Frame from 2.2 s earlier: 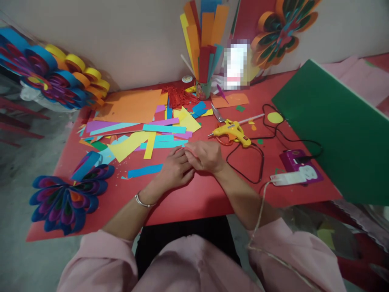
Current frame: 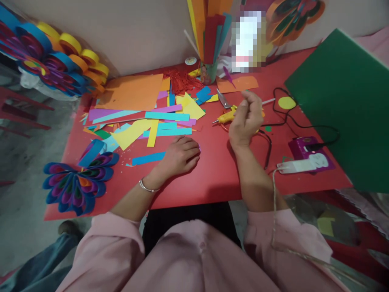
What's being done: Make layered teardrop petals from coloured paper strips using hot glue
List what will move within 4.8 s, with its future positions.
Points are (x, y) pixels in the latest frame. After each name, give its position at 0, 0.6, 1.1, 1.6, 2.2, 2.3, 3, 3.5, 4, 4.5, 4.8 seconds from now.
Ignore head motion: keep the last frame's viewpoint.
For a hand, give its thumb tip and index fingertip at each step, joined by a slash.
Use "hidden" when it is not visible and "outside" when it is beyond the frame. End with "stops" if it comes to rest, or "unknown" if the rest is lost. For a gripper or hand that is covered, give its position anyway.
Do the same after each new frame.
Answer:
right hand: (245, 106)/(236, 89) (240, 106)/(232, 95) (236, 107)/(228, 96) (212, 120)/(204, 118) (205, 147)/(211, 148) stops

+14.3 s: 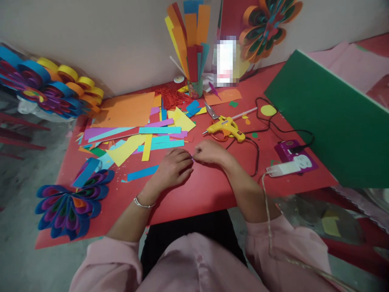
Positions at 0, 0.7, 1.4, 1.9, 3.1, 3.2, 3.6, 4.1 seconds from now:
blue paper strip with purple loop: (150, 171) (149, 172) (149, 171) (149, 171) (150, 171) (150, 171) (166, 167) (163, 166)
left hand: (191, 168)/(194, 166) (192, 167)/(194, 165) (192, 168)/(193, 166) (192, 168)/(193, 165) (192, 168)/(194, 166) (192, 168)/(194, 166) (178, 164)/(180, 160) (136, 178)/(141, 171)

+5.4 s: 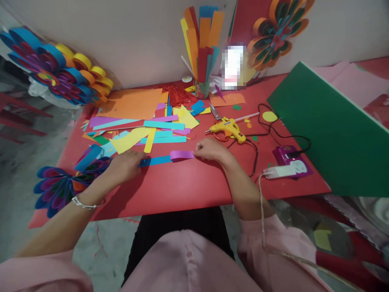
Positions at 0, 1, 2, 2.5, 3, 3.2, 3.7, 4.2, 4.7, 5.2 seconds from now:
blue paper strip with purple loop: (165, 159) (161, 163) (161, 157) (191, 152) (189, 155) stops
right hand: (198, 156)/(199, 159) (198, 157)/(199, 159) (197, 156)/(199, 159) (195, 156)/(200, 159) (198, 156)/(200, 159) (198, 156)/(200, 159) (198, 156)/(201, 159) (200, 152)/(202, 156) (218, 130)/(233, 131) (220, 132)/(230, 130)

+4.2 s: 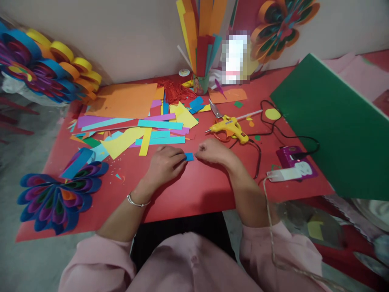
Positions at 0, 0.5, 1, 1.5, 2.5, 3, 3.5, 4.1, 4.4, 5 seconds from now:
yellow hot glue gun: (228, 126) (226, 124) (225, 124) (208, 134) (214, 128) (210, 134) stops
left hand: (185, 159)/(186, 159) (184, 158)/(185, 157) (184, 158)/(185, 158) (184, 158)/(185, 157) (186, 158)/(185, 154) (184, 158)/(184, 144) stops
right hand: (200, 153)/(202, 157) (219, 129)/(235, 130) (221, 131)/(231, 129) (211, 146)/(216, 136) (221, 139)/(223, 132) (217, 143)/(218, 135) (214, 144)/(215, 137) stops

